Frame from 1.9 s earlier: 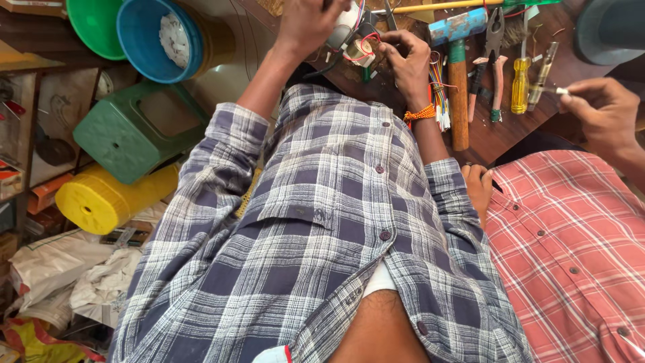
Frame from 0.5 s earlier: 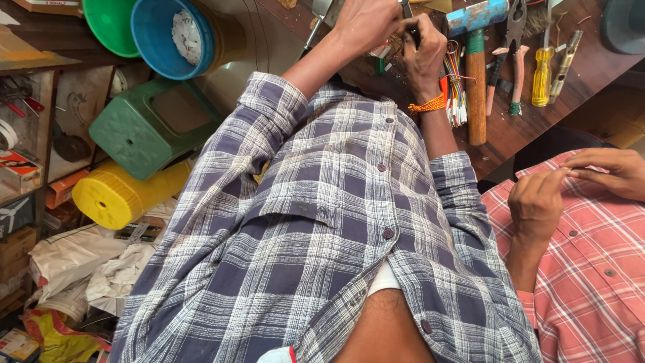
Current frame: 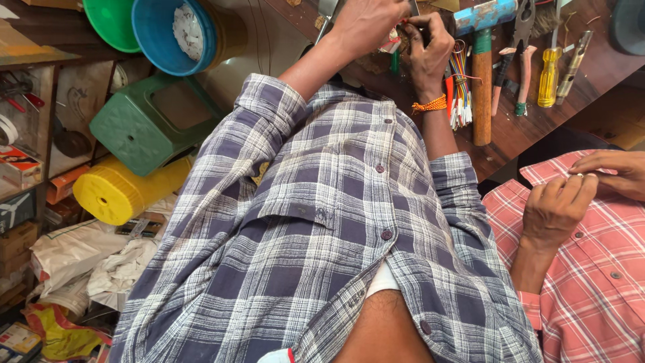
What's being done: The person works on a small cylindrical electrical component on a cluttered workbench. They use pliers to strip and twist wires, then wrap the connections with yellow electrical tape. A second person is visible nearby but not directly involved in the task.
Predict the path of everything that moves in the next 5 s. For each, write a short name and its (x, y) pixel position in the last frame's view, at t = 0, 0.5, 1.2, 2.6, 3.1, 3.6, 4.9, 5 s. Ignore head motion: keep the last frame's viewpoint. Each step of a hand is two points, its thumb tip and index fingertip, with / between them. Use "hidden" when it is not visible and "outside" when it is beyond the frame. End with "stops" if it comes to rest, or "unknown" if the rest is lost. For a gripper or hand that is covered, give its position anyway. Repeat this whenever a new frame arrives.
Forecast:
small cylindrical motor with wires: (335, 10) (343, 5) outside stops
right hand: (409, 22)/(412, 20) (417, 20)/(419, 19) (460, 39)/(442, 49) (468, 77)/(454, 78) (475, 54)/(462, 56) (470, 54)/(458, 57) outside outside

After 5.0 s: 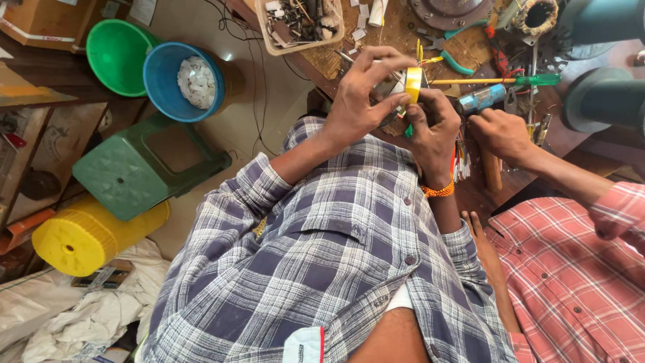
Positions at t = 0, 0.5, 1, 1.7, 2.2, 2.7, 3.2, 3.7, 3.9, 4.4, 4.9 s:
small cylindrical motor with wires: (388, 91) (388, 91) (388, 91) (385, 87) (451, 111) stops
roll of yellow electrical tape: (413, 85) (389, 97) (464, 145) (432, 106) (405, 117) (407, 110) (405, 84) (395, 104) (353, 63) (386, 51) (416, 44)
left hand: (408, 97)/(410, 64) (390, 78)/(386, 73) (395, 77)/(391, 70) (396, 105)/(403, 96) (411, 122)/(415, 109) (409, 119)/(416, 96) (407, 64)/(409, 69) (399, 58)/(393, 42) (358, 25)/(357, 23) (429, 21)/(411, 16) (456, 15)/(444, 16)
right hand: (408, 104)/(409, 95) (401, 131)/(402, 121) (449, 243)/(452, 226) (443, 165)/(445, 156) (414, 138)/(417, 127) (417, 127)/(416, 118) (418, 112)/(419, 97) (433, 159)/(451, 143) (460, 168)/(463, 157) (474, 152)/(500, 131) (487, 145)/(502, 122)

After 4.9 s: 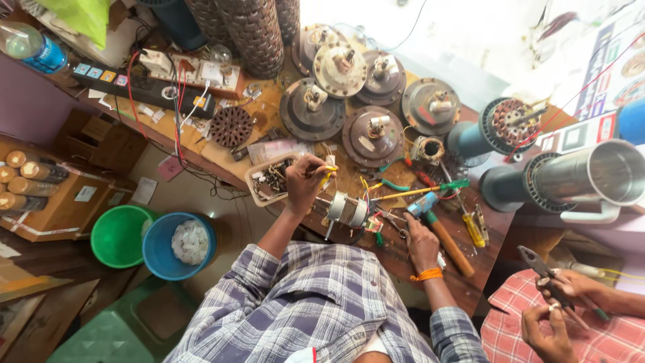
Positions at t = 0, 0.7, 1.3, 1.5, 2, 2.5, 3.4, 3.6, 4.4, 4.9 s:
roll of yellow electrical tape: (324, 180) (323, 180) (335, 187) (332, 179) (358, 191) (363, 200) (352, 206) (355, 209) (355, 209) (356, 221)
metal scissors: (395, 221) (385, 224) (392, 224) (395, 230) (390, 233) (376, 241) (359, 243) (360, 246) (359, 247) (373, 247)
left hand: (329, 166)/(326, 167) (329, 166)/(325, 167) (343, 172)/(339, 175) (339, 166)/(334, 172) (370, 174)/(368, 170) (372, 193)/(377, 184) (361, 204)/(359, 200) (364, 210)/(364, 204) (364, 209)/(365, 204) (367, 218)/(375, 196)
right hand: (406, 231)/(407, 214) (395, 240)/(397, 226) (402, 237)/(403, 225) (410, 246)/(411, 234) (383, 264)/(387, 239) (371, 273)/(381, 246) (355, 279)/(367, 256) (353, 279)/(368, 257) (354, 276)/(365, 258) (365, 271)/(378, 254)

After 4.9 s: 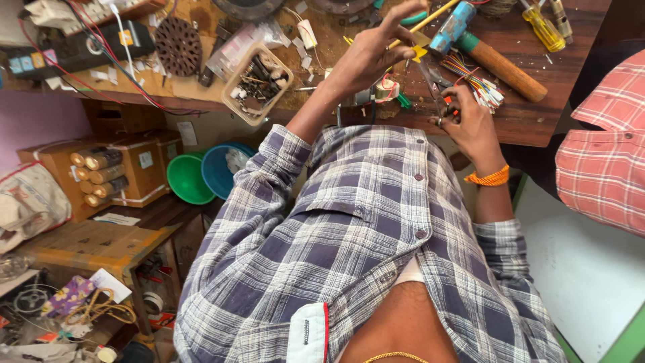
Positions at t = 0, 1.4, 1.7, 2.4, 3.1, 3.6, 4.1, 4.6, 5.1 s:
small cylindrical motor with wires: (360, 94) (360, 94) (360, 94) (360, 94) (360, 94) (352, 81) (347, 92) (353, 93) (353, 93)
roll of yellow electrical tape: (399, 63) (412, 70) (397, 73) stops
metal scissors: (433, 86) (436, 106) (426, 104) stops
short strip of yellow tape: hidden (438, 67) (406, 32) (400, 63) (427, 68) (453, 39) (425, 50) (394, 87) (390, 97)
left hand: (411, 51)/(414, 10) (437, 71)/(439, 51) (415, 27)/(411, 28) (394, 54)/(391, 57) (379, 65)/(381, 58) (368, 71)/(366, 71) (386, 73)/(383, 68) (384, 93)/(387, 89) (380, 94)/(384, 93)
right hand: (429, 121)/(443, 93) (427, 138)/(437, 107) (428, 135)/(445, 104) (437, 88)/(436, 72) (430, 74)/(432, 55) (445, 51)/(438, 51) (433, 58)/(436, 39) (400, 96)/(405, 85) (398, 105)/(401, 95)

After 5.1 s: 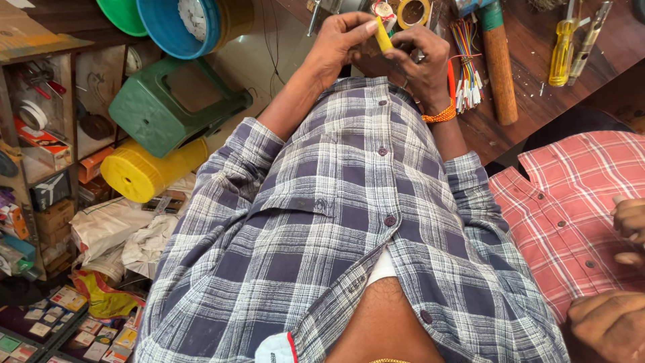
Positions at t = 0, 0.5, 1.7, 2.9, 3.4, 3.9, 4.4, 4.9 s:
small cylindrical motor with wires: (343, 4) (343, 4) hidden hidden outside outside outside outside
short strip of yellow tape: (383, 35) (402, 36) outside outside outside outside outside outside
left hand: (374, 24)/(380, 25) (400, 37)/outside unknown
right hand: (384, 51)/(395, 42) (404, 40)/(407, 26) outside (396, 3)/(393, 3) (392, 10)/(394, 5) (403, 2)/outside (404, 3)/outside (391, 4)/outside

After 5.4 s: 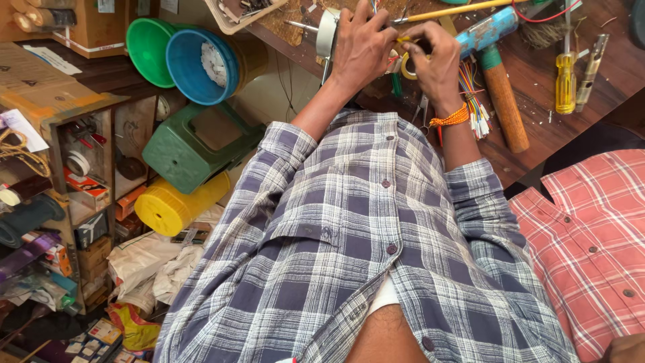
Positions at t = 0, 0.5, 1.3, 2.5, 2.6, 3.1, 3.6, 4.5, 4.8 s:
short strip of yellow tape: (403, 39) (399, 38) (398, 36) (399, 55) (399, 55) (399, 60) (401, 56) (403, 53) (405, 48)
left hand: (393, 42)/(391, 37) (398, 43)/(396, 28) (390, 30)/(388, 24) (387, 59)/(381, 50) (389, 65)/(383, 56) (391, 65)/(386, 56) (393, 68)/(388, 62) (396, 56)/(388, 44) (395, 52)/(391, 43)
right hand: (408, 44)/(411, 38) (410, 59)/(404, 51) (403, 30)/(402, 42) (412, 32)/(422, 18) (429, 33)/(436, 24) (409, 52)/(400, 68) (402, 62)/(408, 57) (410, 54)/(410, 50) (412, 47)/(415, 43)

